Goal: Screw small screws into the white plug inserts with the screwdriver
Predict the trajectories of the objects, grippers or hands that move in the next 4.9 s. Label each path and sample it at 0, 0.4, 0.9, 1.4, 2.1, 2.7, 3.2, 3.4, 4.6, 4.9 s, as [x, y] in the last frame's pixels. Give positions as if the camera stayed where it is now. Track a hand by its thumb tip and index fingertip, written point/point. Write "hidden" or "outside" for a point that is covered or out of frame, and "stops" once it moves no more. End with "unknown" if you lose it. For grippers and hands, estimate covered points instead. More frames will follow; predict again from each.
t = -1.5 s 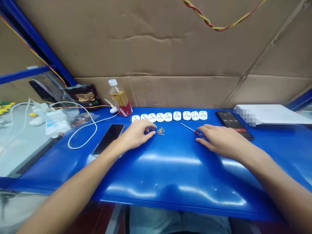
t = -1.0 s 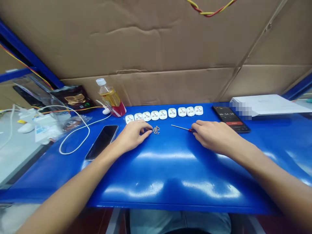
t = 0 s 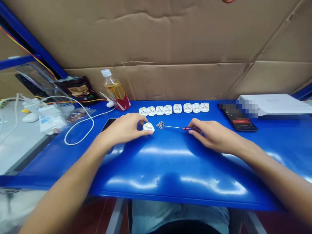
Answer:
red-handled screwdriver: [185, 129] [184, 130] [185, 128] [184, 128] [183, 129] [185, 129] [187, 131] [187, 133] [182, 140] [182, 139]
white plug insert: [149, 127] [149, 130] [155, 134] [160, 137] stops
left hand: [154, 132]/[148, 124] [148, 134]/[151, 124] [155, 139]/[158, 129] [162, 130]/[162, 124] [162, 132]/[160, 130] [161, 131]/[163, 132] [165, 134]/[164, 132] [167, 135]/[167, 131] [162, 145]/[164, 135] [163, 145]/[165, 135]
right hand: [190, 132]/[189, 132] [189, 134]/[189, 134] [189, 131]/[188, 131] [191, 132]/[186, 129] [191, 134]/[185, 129] [194, 133]/[188, 128] [193, 136]/[187, 132] [189, 137]/[187, 134] [184, 144]/[180, 142] [184, 144]/[180, 142]

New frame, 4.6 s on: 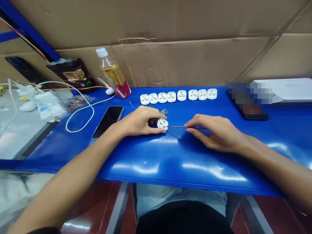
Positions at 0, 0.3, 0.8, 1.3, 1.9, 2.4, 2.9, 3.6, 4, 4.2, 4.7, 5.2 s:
red-handled screwdriver: [187, 127] [187, 126] [188, 127] [191, 126] [193, 124] [193, 127] [193, 124] [195, 126] [195, 126] [194, 124] [194, 126] [196, 126]
white plug insert: [163, 124] [163, 124] [165, 125] [166, 124] [167, 125] [168, 127] [168, 127] [169, 128] stops
left hand: [165, 133]/[167, 122] [166, 132]/[168, 123] [168, 133]/[170, 122] [170, 133]/[172, 122] [172, 134]/[173, 122] [172, 136]/[173, 124] [173, 138]/[174, 125] [174, 138]/[175, 126] [174, 138]/[175, 125] [174, 138]/[174, 126] [174, 139]/[174, 127] [175, 140]/[175, 128]
right hand: [190, 131]/[185, 129] [189, 131]/[185, 129] [190, 132]/[186, 132] [193, 127]/[192, 121] [195, 123]/[195, 119] [194, 124]/[193, 120] [195, 123]/[192, 117] [194, 125]/[191, 120] [197, 125]/[193, 119] [196, 125]/[193, 118] [196, 122]/[194, 121] [195, 121]/[192, 117]

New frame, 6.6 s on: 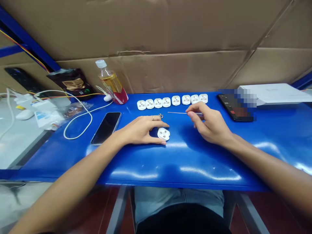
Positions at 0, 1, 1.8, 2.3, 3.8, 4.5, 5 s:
red-handled screwdriver: [187, 114] [184, 117] [186, 121] [187, 124] [186, 129] stops
left hand: [166, 145]/[170, 128] [166, 125]/[163, 116] [164, 122]/[168, 120] [168, 136]/[169, 115] [167, 138]/[170, 126] stops
right hand: [189, 114]/[188, 114] [188, 119]/[185, 118] [189, 121]/[186, 121] [188, 126]/[189, 126] [188, 130]/[189, 129] [188, 130]/[187, 129] [191, 128]/[190, 121]

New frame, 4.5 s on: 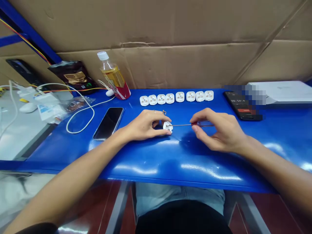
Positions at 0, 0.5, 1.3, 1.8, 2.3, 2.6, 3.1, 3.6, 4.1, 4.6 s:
right hand: [193, 128]/[192, 126] [197, 125]/[195, 118] [196, 123]/[195, 113] [195, 122]/[197, 114] [196, 121]/[198, 114] [194, 122]/[195, 114] [194, 121]/[196, 118] [197, 121]/[194, 118] [196, 123]/[195, 115] [192, 125]/[194, 121]

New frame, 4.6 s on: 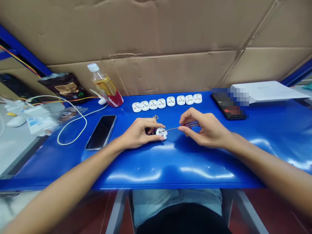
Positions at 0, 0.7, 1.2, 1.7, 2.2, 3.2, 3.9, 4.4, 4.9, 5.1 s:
red-handled screwdriver: [181, 127] [183, 119] [181, 123] [181, 123] [182, 123] [181, 123] [180, 124] [180, 129] stops
small metal screw: hidden hidden hidden hidden [153, 121] [159, 124] [160, 125] [161, 130] stops
left hand: [165, 139]/[166, 129] [156, 129]/[156, 118] [153, 120]/[151, 120] [149, 120]/[146, 122] [156, 121]/[154, 120] [161, 123]/[156, 127] [160, 145]/[162, 126] [161, 141]/[163, 129] stops
right hand: [180, 129]/[181, 125] [183, 118]/[185, 114] [180, 124]/[179, 118] [181, 124]/[179, 118] [182, 125]/[183, 123] [181, 128]/[181, 126] [182, 127]/[181, 127] [180, 131]/[180, 130] stops

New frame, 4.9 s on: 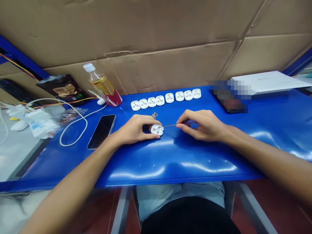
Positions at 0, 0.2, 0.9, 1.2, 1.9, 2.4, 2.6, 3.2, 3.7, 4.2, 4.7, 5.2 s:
right hand: [179, 127]/[179, 127] [179, 127]/[179, 127] [179, 127]/[179, 127] [181, 127]/[180, 127] [180, 121]/[182, 121] [180, 127]/[180, 125] [180, 129]/[177, 124] [182, 127]/[179, 120] [183, 123]/[179, 118] [183, 124]/[179, 120] [181, 123]/[178, 116] [180, 125]/[179, 118]

